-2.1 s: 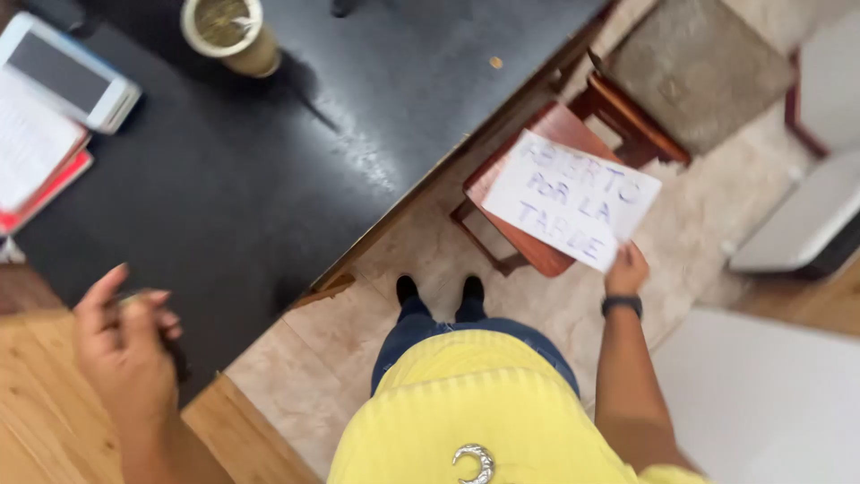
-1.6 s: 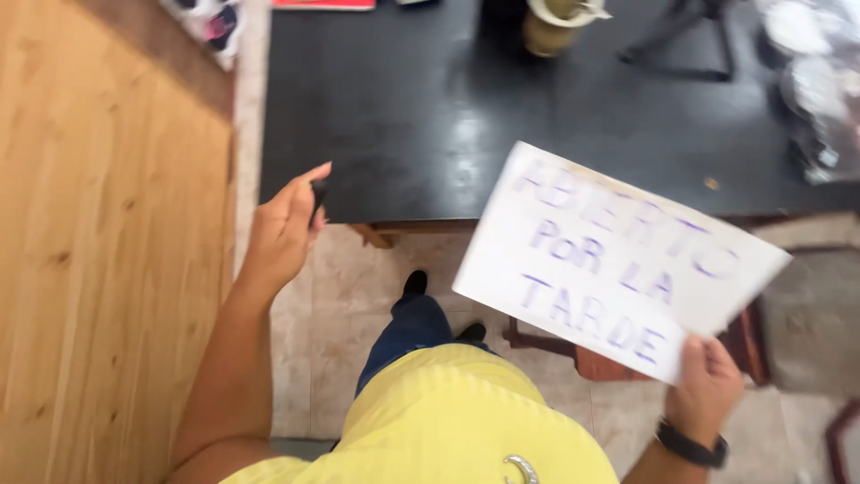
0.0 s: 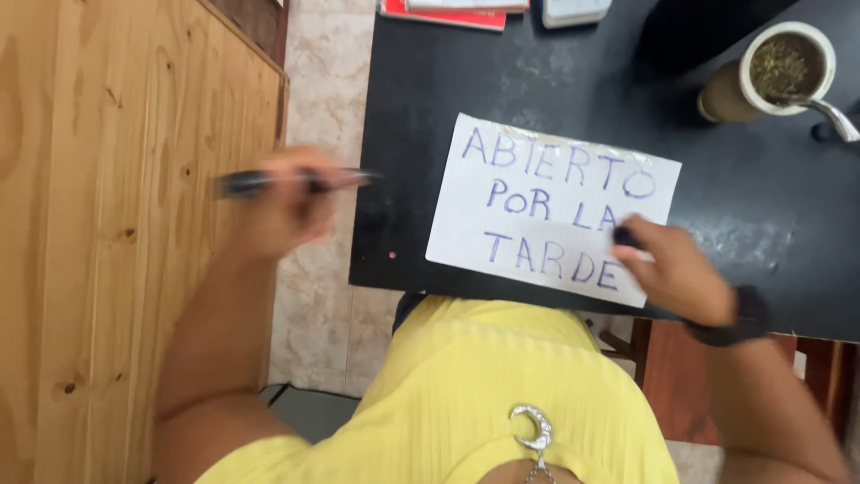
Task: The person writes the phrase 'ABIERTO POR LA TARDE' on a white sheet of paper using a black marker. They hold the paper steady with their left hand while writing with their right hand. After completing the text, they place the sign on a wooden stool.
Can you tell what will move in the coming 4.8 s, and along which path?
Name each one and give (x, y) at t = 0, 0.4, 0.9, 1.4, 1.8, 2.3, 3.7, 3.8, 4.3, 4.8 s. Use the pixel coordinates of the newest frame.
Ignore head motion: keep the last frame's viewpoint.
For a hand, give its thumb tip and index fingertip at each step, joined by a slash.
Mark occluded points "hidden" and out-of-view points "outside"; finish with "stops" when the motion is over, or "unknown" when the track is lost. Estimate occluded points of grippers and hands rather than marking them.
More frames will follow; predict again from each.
black marker: (293, 181) (471, 168) (475, 174) (478, 183) (480, 184) (480, 189) (485, 183) (487, 185) (478, 188) (458, 163)
black marker cap: (626, 238) (528, 224) (536, 224) (537, 224) (538, 225) (538, 224) (537, 225) (538, 224) (541, 224) (573, 247)
left hand: (282, 175)/(350, 185) (497, 185)/(497, 169) (500, 183)/(495, 180) (504, 195)/(496, 192) (507, 193)/(498, 193) (509, 201)/(494, 201) (510, 184)/(504, 180) (514, 188)/(507, 183) (507, 190)/(499, 191) (484, 166)/(480, 167)
right hand: (608, 255)/(616, 252) (500, 244)/(524, 200) (506, 244)/(534, 220) (509, 246)/(536, 221) (509, 246)/(536, 221) (511, 246)/(537, 221) (512, 247)/(536, 221) (512, 246)/(537, 221) (516, 247)/(540, 221) (545, 270)/(564, 230)

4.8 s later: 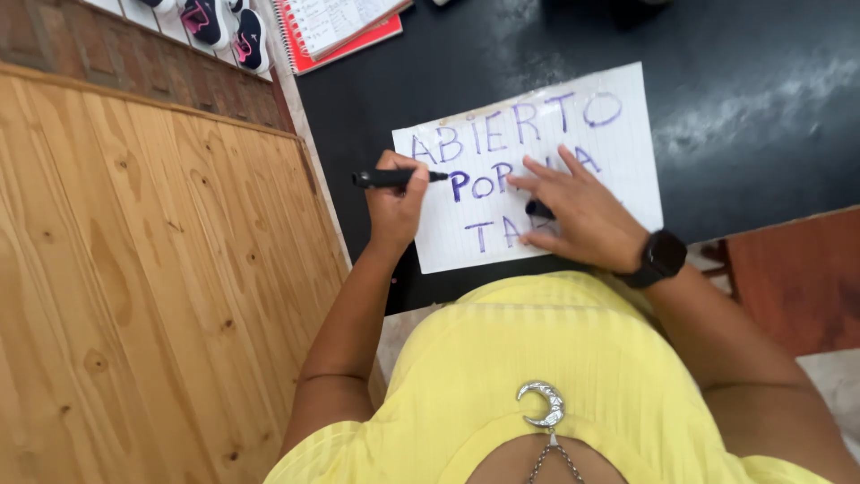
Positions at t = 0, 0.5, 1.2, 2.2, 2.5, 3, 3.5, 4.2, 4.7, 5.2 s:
white paper sign with purple lettering: (528, 172) (528, 172) (523, 181) (511, 175) (511, 175) (513, 180) (482, 184) (479, 168) stops
black marker: (398, 177) (405, 211) (394, 210) (369, 192) (381, 193) (394, 201) (360, 174) (402, 183) (404, 182) (415, 189)
black marker cap: (539, 210) (516, 232) (571, 236) (432, 190) (457, 259) (629, 158) (668, 194) (482, 247) stops
left hand: (422, 169)/(420, 172) (418, 191)/(416, 183) (401, 191)/(407, 178) (344, 191)/(370, 164) (367, 191)/(382, 164) (401, 198)/(399, 170) (381, 159)/(366, 144) (419, 170)/(415, 171) (422, 169)/(416, 171) (431, 176)/(425, 181)
right hand: (521, 243)/(523, 198) (504, 252)/(491, 198) (562, 237)/(553, 191) (435, 214)/(423, 182) (448, 283)/(438, 257) (609, 166)/(621, 125) (641, 201)/(646, 189) (478, 261)/(479, 244) stops

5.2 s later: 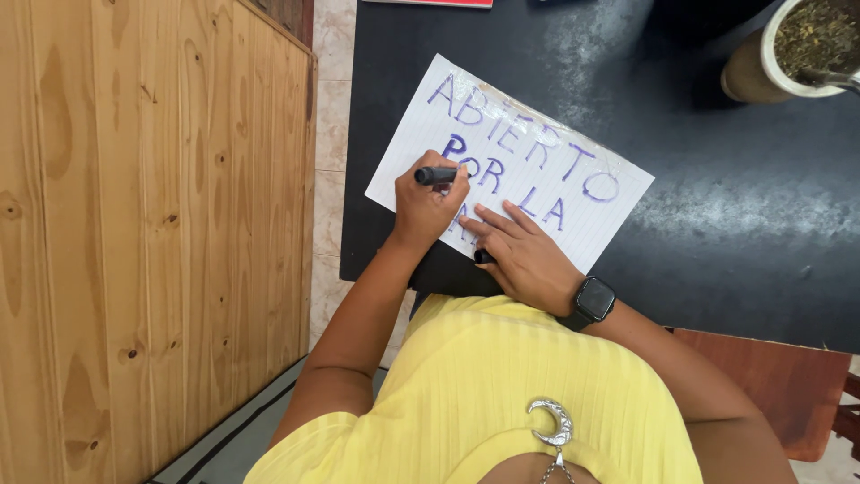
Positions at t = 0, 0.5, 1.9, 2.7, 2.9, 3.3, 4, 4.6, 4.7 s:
black marker: (441, 175) (431, 167) (458, 163) (458, 168) (462, 166) (462, 168) (463, 161) (461, 168) (461, 168)
left hand: (461, 170)/(454, 172) (452, 160)/(447, 163) (482, 161)/(479, 160) (478, 167)/(471, 175) (486, 164)/(481, 168) (484, 164)/(479, 169) (488, 157)/(484, 160) (484, 163)/(480, 171) (488, 165)/(484, 172)

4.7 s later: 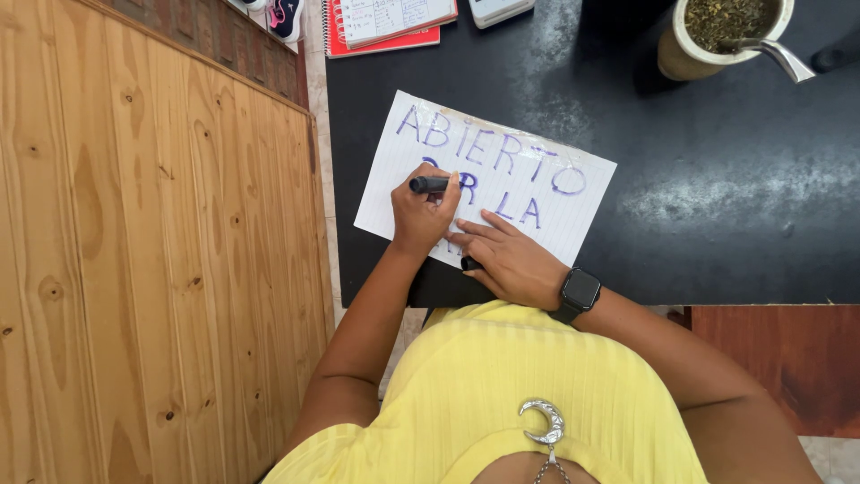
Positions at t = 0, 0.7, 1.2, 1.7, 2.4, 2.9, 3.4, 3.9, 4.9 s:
black marker: (431, 184) (434, 188) (444, 193) (441, 186) (395, 225) (458, 206) (479, 201) (479, 205) (470, 209)
black marker cap: (470, 262) (495, 262) (498, 262) (498, 262) (535, 285) (559, 300) (559, 303) (548, 244) (547, 242)
left hand: (455, 177)/(452, 184) (457, 180)/(454, 186) (467, 188)/(461, 198) (460, 177)/(454, 184) (411, 217)/(396, 204) (482, 198)/(476, 199) (498, 193)/(494, 195) (502, 193)/(494, 195) (487, 198)/(485, 211)
right hand: (462, 275)/(469, 259) (485, 274)/(490, 259) (489, 272)/(496, 259) (487, 273)/(494, 259) (546, 322)/(560, 301) (562, 300)/(554, 293) (557, 303)/(556, 293) (538, 269)/(548, 237) (537, 270)/(550, 238)

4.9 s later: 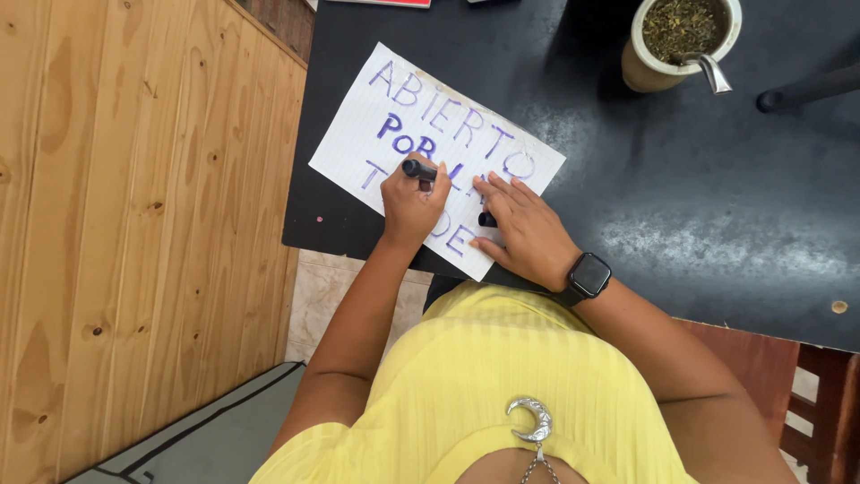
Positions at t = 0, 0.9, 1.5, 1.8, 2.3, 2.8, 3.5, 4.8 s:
black marker: (422, 172) (437, 183) (443, 171) (455, 172) (455, 172) (451, 174) (446, 175) (457, 189)
black marker cap: (486, 219) (488, 220) (509, 222) stops
left hand: (440, 165)/(435, 178) (455, 175)/(448, 186) (468, 173)/(461, 170) (477, 173)/(471, 170) (478, 176)/(470, 180) (476, 177)/(467, 182) (468, 173)/(470, 168) (479, 186)/(476, 188)
right hand: (471, 244)/(490, 216) (471, 244)/(490, 217) (487, 241)/(503, 196) (486, 243)/(506, 214) (486, 243)/(508, 217) (486, 243)/(507, 212) (488, 246)/(508, 213) (487, 247)/(511, 221)

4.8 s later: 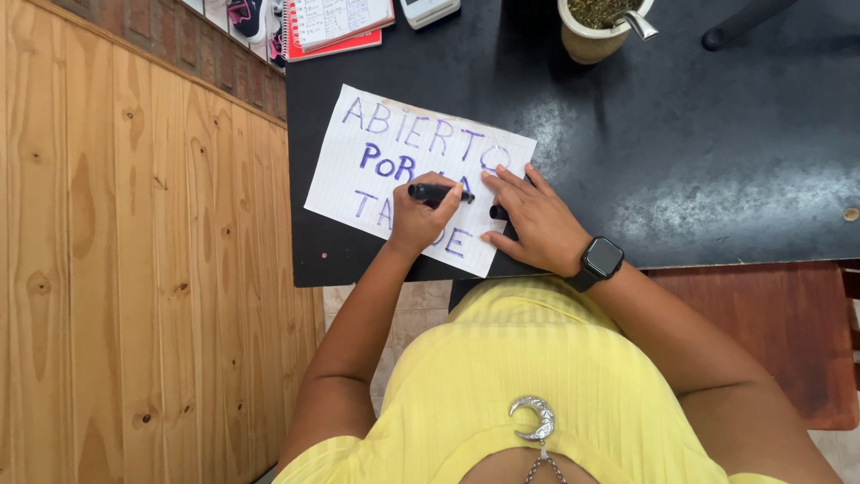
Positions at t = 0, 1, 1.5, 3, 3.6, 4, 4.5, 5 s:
black marker: (439, 192) (432, 189) (255, 220) (325, 196) (336, 201) (332, 201) (347, 204) (332, 201)
black marker cap: (499, 212) (498, 213) (498, 235) (388, 253) stops
left hand: (459, 184)/(457, 187) (451, 180)/(450, 182) (248, 206)/(263, 196) (342, 185)/(337, 190) (355, 188)/(346, 198) (354, 187)/(347, 197) (366, 190)/(357, 202) (352, 187)/(345, 197)
right hand: (480, 239)/(497, 208) (479, 238)/(494, 206) (471, 244)/(489, 229) (387, 286)/(387, 247) (394, 283)/(388, 245) stops

